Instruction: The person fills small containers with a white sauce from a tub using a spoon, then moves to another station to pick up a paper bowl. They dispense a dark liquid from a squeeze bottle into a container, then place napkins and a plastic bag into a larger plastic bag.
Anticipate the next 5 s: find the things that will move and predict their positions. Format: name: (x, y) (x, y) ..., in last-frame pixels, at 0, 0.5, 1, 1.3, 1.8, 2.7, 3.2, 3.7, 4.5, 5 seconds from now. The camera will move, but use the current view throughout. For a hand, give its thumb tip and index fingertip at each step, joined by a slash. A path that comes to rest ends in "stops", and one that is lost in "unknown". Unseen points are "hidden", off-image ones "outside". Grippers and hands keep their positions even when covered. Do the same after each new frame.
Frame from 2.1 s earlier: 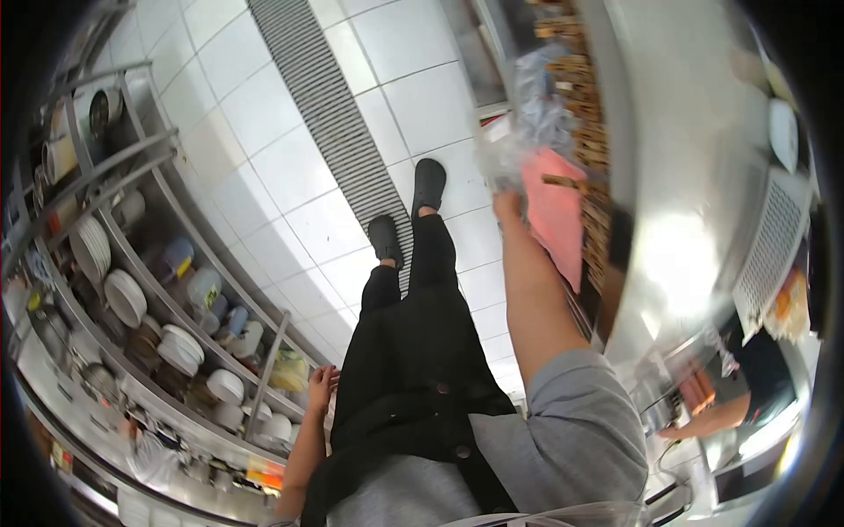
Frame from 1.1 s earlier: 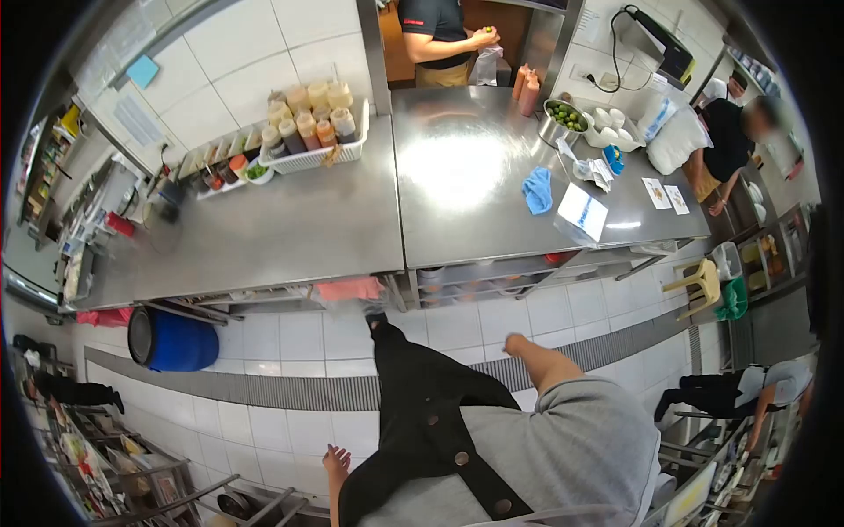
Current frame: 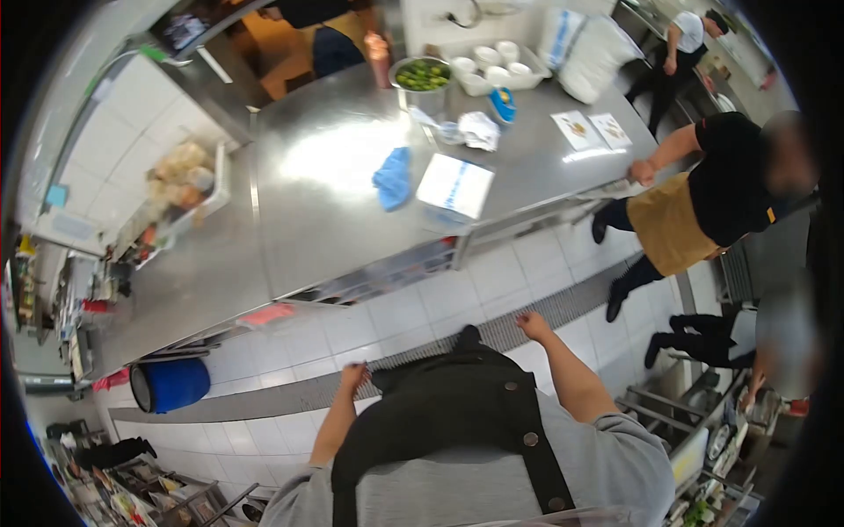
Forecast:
blue cleaning cloth: (392, 178) (393, 175) (426, 165) (407, 139) (403, 142) (403, 142) (403, 142) (403, 142) (388, 136) (361, 105)
dark bottle covered in plastic bags: (562, 38) (562, 38) (562, 38) (562, 38) (559, 31) (552, 76) (535, 101) (520, 91) stops
stack of paper receipts: (477, 130) (477, 130) (477, 130) (477, 130) (477, 130) (477, 130) (461, 107) stops
left hand: (365, 362)/(369, 370) (402, 192)/(391, 179) (435, 153)/(430, 147) (409, 143)/(394, 123) (475, 138)/(461, 119) (486, 125)/(478, 108) (469, 104)/(461, 98) (445, 143)/(430, 124) (381, 180)/(377, 162) (415, 190)/(401, 181)
right hand: (514, 321)/(518, 317) (455, 208)/(452, 198) (444, 159)/(447, 148) (535, 52)/(547, 50) (542, 34)/(567, 36) (551, 91)/(560, 78) (518, 132)/(525, 113) (506, 145)/(529, 121) (430, 169)/(423, 152) (465, 176)/(473, 167)

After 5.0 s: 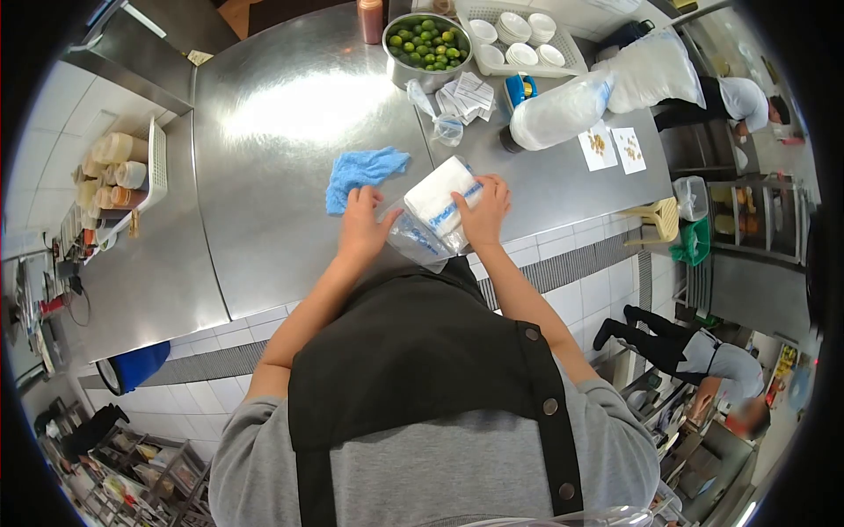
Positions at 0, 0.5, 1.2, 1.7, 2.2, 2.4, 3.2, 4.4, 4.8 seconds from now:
stack of folded white plastic bags: (443, 196) (436, 195) (418, 203) (424, 195) (454, 156) (447, 146) (373, 166) (437, 201) (437, 201)
clear plastic wrapper with blue print: (425, 228) (403, 205) (391, 205) (403, 199) (425, 165) (428, 156) (481, 144) (453, 213) (453, 213)
left hand: (399, 217)/(382, 200) (364, 194)/(364, 199) (355, 203)/(347, 204) (366, 193)/(371, 193) (403, 172)/(403, 161) (413, 164)/(411, 160) (336, 170)/(339, 154) (353, 186)/(339, 163) (341, 183)/(322, 162)
right hand: (461, 197)/(474, 189) (477, 192)/(479, 189) (451, 199)/(455, 199) (458, 191)/(459, 191) (502, 143)/(499, 137) (493, 133)/(495, 123) (537, 131)/(539, 134) (377, 171)/(376, 162) (434, 195)/(435, 179)

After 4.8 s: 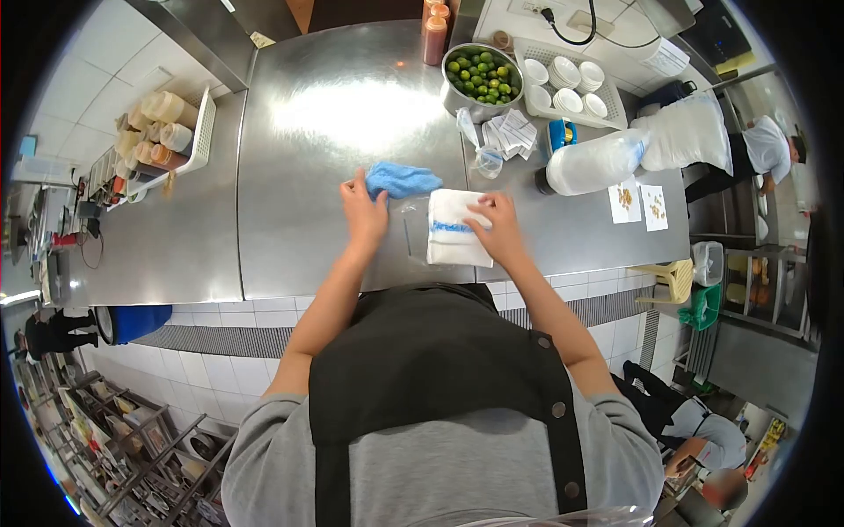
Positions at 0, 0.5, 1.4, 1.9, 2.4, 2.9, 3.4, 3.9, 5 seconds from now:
thin translucent plastic bag: hidden (498, 211) (505, 221) (477, 207) (503, 212) (544, 236) (607, 249) (603, 205) (544, 225)
left hand: (379, 192)/(365, 169) (457, 244)/(472, 218) (501, 213)/(486, 207) (423, 172)/(399, 185) (508, 218)/(533, 211) (525, 245)/(534, 242) (620, 215)/(618, 212) (587, 154)/(583, 153) (545, 165)/(541, 157)
right hand: (465, 221)/(469, 207) (521, 217)/(520, 215) (546, 209)/(539, 198) (561, 220)/(568, 219) (533, 229)/(554, 227) (560, 253)/(573, 237) (652, 205)/(650, 207) (615, 145)/(608, 144) (579, 189)/(572, 186)

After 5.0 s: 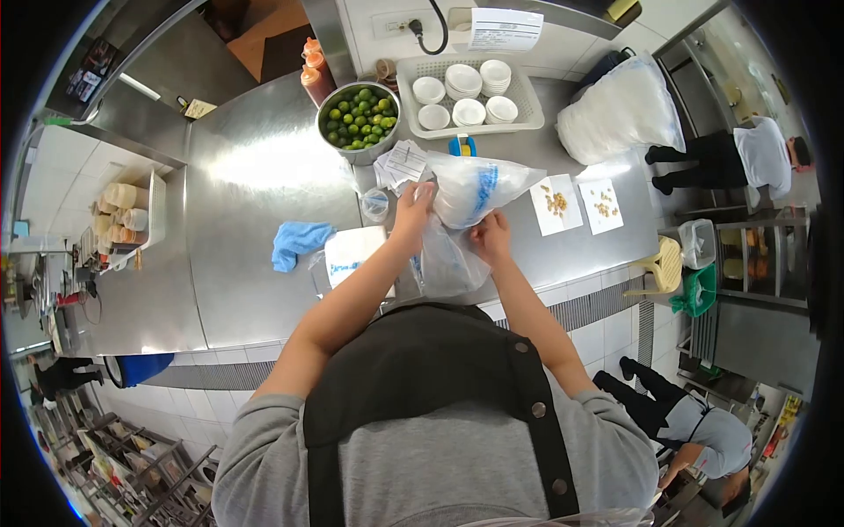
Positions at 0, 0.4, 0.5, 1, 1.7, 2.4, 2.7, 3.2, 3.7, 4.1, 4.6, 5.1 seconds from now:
thin translucent plastic bag: (446, 257) (444, 268) (441, 267) (377, 259) (304, 249) (323, 262) (350, 272) (459, 287) (492, 232) (471, 186) (480, 171) (479, 176)
left hand: (432, 196)/(431, 186) (447, 225)/(440, 191) (444, 225)/(439, 190) (354, 215)/(347, 187) (246, 232)/(227, 223) (344, 253)/(337, 217) (365, 247)/(357, 238) (424, 237)/(423, 251) (454, 167)/(455, 174) (440, 183)/(436, 173) (444, 174)/(440, 174) (427, 185)/(429, 184)
right hand: (487, 208)/(481, 206) (473, 223)/(486, 205) (471, 225)/(485, 204) (445, 248)/(406, 246) (382, 240)/(376, 243) (358, 244)/(352, 223) (382, 233)/(392, 229) (473, 246)/(487, 245) (504, 159)/(502, 159) (483, 175)/(476, 180) (483, 177)/(483, 170) (495, 195)/(497, 191)

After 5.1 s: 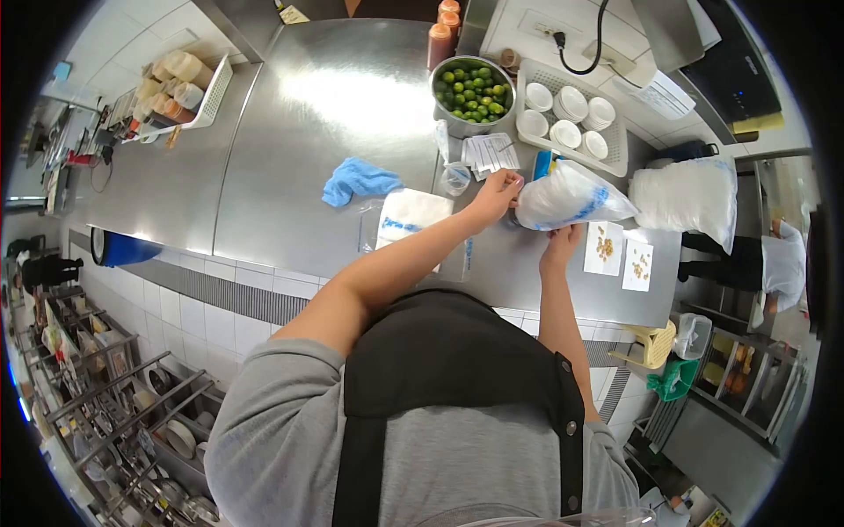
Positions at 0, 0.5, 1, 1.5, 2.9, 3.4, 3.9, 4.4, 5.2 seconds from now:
blue cleaning cloth: (357, 180) (379, 178) (396, 175) stops
stack of folded white plastic bags: (411, 220) (413, 230) (409, 232) (427, 228) (452, 242) stops
thin translucent plastic bag: hidden hidden hidden (431, 245) (542, 246) (546, 281) (593, 299) (576, 211) (579, 200)
left hand: (518, 182)/(517, 182) (373, 184)/(368, 176) (383, 191)/(378, 173) (419, 227)/(418, 201) (506, 218)/(501, 212) (515, 227)/(496, 227) (557, 239)/(550, 242) (547, 180)/(551, 184) (507, 202)/(501, 202)
right hand: (564, 218)/(565, 215) (409, 206)/(407, 182) (416, 228)/(422, 211) (440, 247)/(446, 241) (526, 243)/(536, 215) (558, 254)/(560, 257) (613, 251)/(615, 255) (582, 201)/(576, 199) (539, 254)/(540, 264)

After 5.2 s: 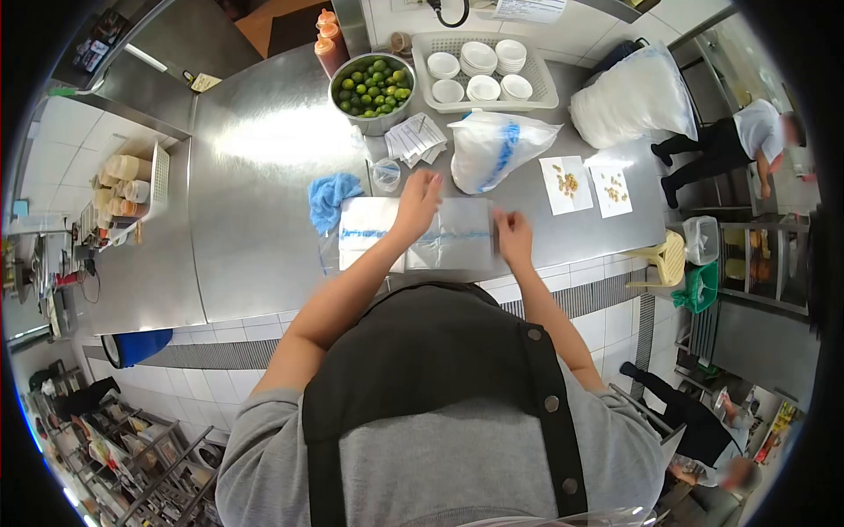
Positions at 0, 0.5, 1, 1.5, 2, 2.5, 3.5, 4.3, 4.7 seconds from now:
thin translucent plastic bag: (454, 235) (436, 227) (427, 235) (452, 225) (489, 204) (519, 229) (486, 221) stops
thin translucent plastic bag: hidden hidden hidden hidden (379, 210) (428, 253) hidden (429, 264) (429, 264)
left hand: (438, 178)/(435, 180) (438, 228)/(421, 206) (407, 233)/(390, 205) (432, 210)/(429, 182) (342, 180)/(344, 160) (474, 211)/(481, 206) (452, 147)/(452, 142) (400, 210)/(398, 211) (460, 230)/(461, 198)
right hand: (495, 215)/(502, 225) (431, 249)/(445, 246) (435, 228)/(449, 232) (449, 225)/(459, 204) (527, 206)/(527, 203) (562, 221)/(562, 207) (498, 149)/(491, 146) (531, 235)/(538, 229) (493, 224)/(497, 202)

